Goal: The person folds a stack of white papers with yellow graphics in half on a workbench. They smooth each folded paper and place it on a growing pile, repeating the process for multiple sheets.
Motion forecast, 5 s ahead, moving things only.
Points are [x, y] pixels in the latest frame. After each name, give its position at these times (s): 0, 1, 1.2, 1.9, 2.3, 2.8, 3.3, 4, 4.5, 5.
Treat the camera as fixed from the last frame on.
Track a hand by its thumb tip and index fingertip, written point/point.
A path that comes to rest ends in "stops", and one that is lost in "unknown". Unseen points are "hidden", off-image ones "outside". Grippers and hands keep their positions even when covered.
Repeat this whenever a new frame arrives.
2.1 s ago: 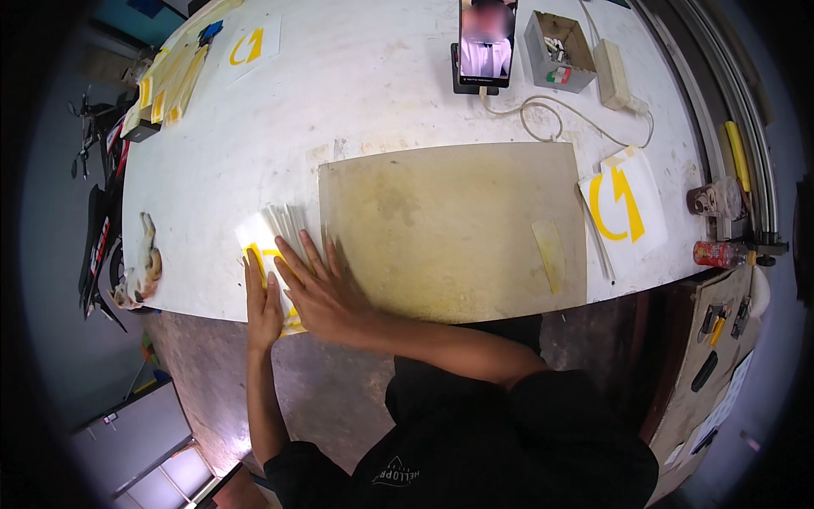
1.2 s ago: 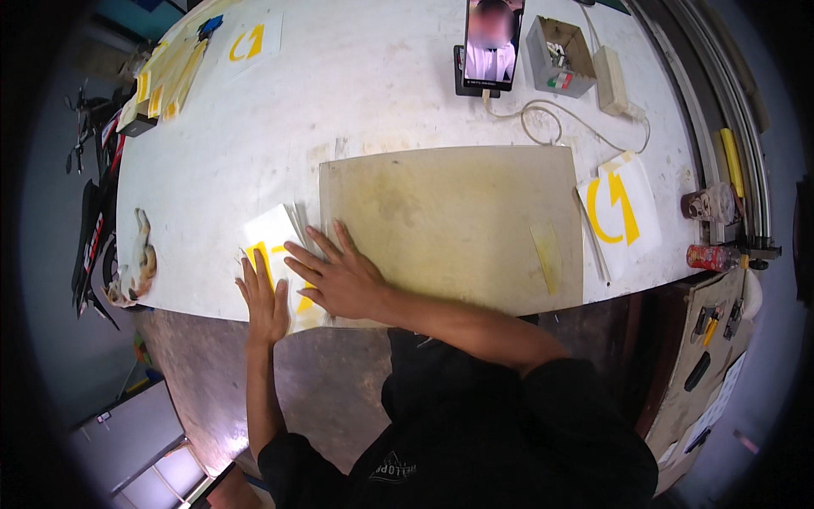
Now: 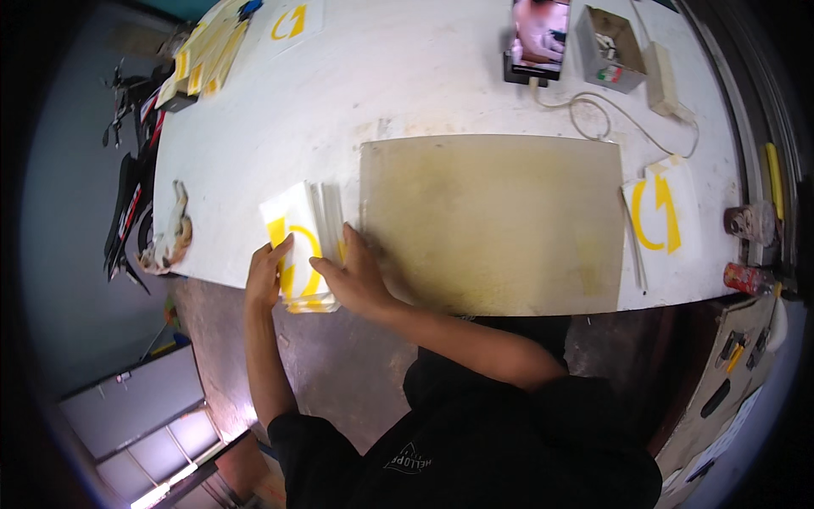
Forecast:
stack of white papers with yellow graphics: [303, 247] [384, 232] [505, 260] [513, 235] [505, 218] [503, 260] [499, 256] [502, 263] [499, 234] [500, 251]
left hand: [289, 239]/[296, 241] [349, 252]/[340, 211] [462, 265]/[494, 231] [388, 237]/[434, 169] [389, 267]/[425, 189] [415, 301]/[427, 203] [462, 319]/[418, 212] [481, 313]/[411, 222] [474, 270]/[420, 202] [467, 279]/[426, 212]
right hand: [314, 259]/[347, 226] [447, 284]/[487, 211] [532, 286]/[558, 211] [529, 275]/[574, 190] [527, 296]/[577, 195] [517, 301]/[567, 210] [527, 281]/[570, 204] [538, 287]/[572, 201] [530, 267]/[559, 199] [530, 278]/[575, 201]

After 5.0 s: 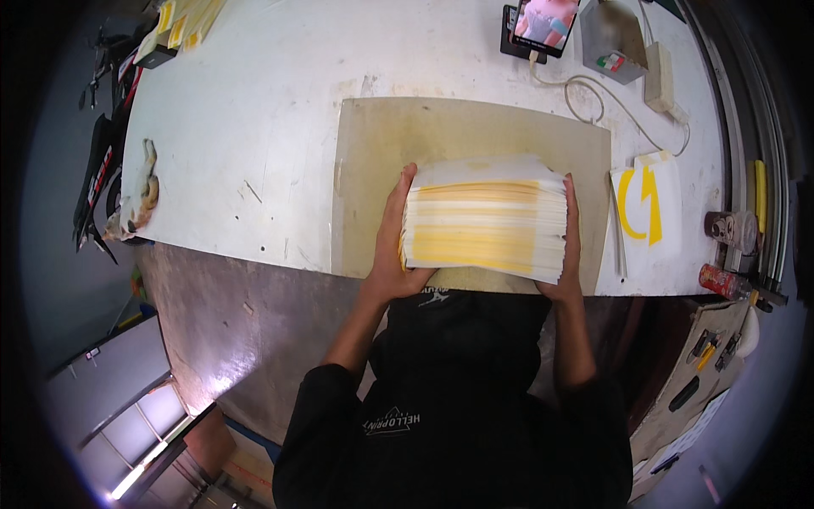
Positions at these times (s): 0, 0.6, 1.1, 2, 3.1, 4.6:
stack of white papers with yellow graphics: [485, 223] [487, 217] [492, 210] [523, 212] [487, 247] [483, 232]
left hand: [444, 251]/[407, 177] [437, 231]/[412, 175] [455, 260]/[413, 173] [451, 245]/[420, 180] [449, 272]/[393, 204] [449, 282]/[407, 198]
right hand: [511, 255]/[562, 181] [505, 238]/[543, 177] [518, 244]/[566, 177] [555, 252]/[575, 216] [509, 276]/[546, 221] [506, 276]/[553, 193]

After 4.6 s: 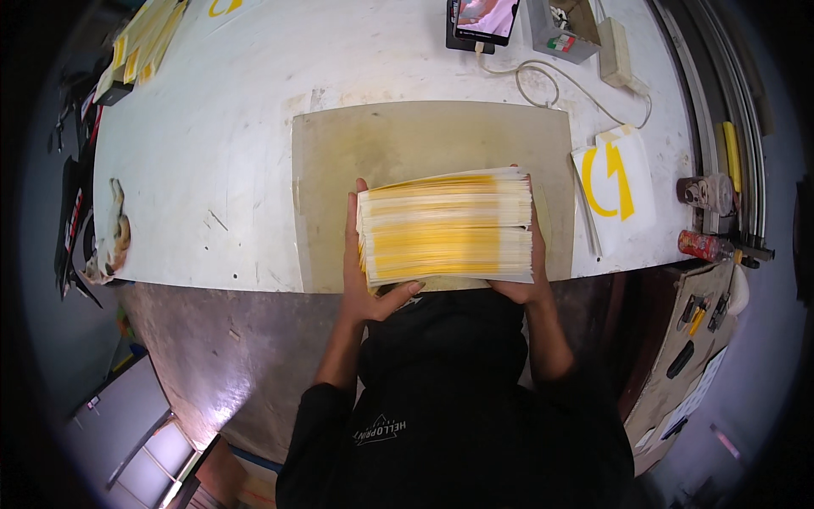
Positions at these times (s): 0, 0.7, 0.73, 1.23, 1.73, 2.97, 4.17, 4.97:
stack of white papers with yellow graphics: [446, 229] [439, 235] [439, 234] [439, 234] [436, 233] [434, 238] [527, 256] [447, 230]
left hand: [419, 283]/[367, 205] [393, 259]/[385, 238] [392, 260]/[385, 240] [400, 269]/[361, 213] [410, 273]/[369, 198] [414, 257]/[374, 198] [497, 297]/[491, 243] [425, 251]/[411, 213]
right hand: [476, 270]/[514, 180] [491, 254]/[501, 209] [490, 254]/[503, 207] [491, 256]/[517, 198] [431, 311]/[472, 190] [473, 263]/[463, 221] [517, 252]/[493, 234] [475, 254]/[473, 234]

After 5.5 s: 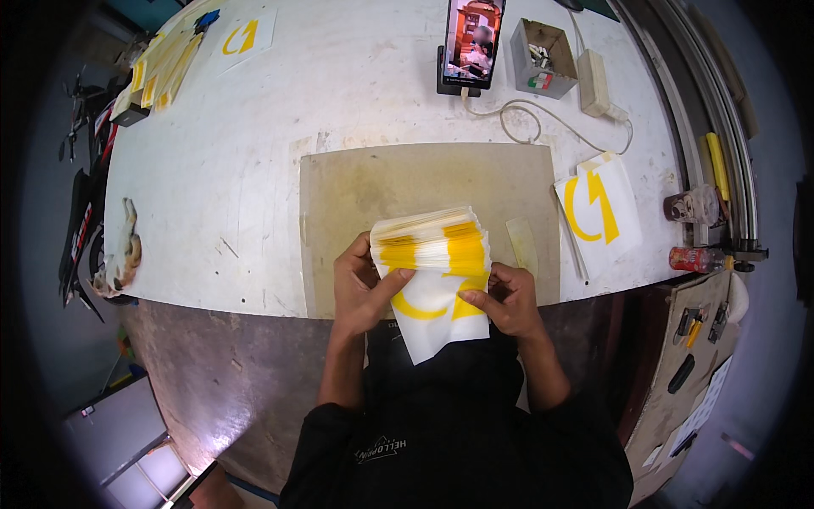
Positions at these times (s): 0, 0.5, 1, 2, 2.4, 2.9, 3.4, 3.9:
stack of white papers with yellow graphics: [434, 275] [435, 283] [446, 282] [459, 274] [456, 272] [454, 267] [441, 271] [459, 286]
left hand: [412, 263]/[402, 236] [408, 256]/[404, 243] [416, 272]/[415, 256] [439, 315]/[429, 284] [445, 314]/[429, 284] [446, 324]/[422, 276] [432, 299]/[417, 261] [443, 307]/[433, 276]
right hand: [463, 293]/[462, 278] [464, 298]/[463, 286] [473, 297]/[471, 283] [484, 290]/[481, 275] [481, 289]/[479, 275] [478, 286]/[476, 272] [472, 293]/[470, 280] [471, 296]/[471, 257]

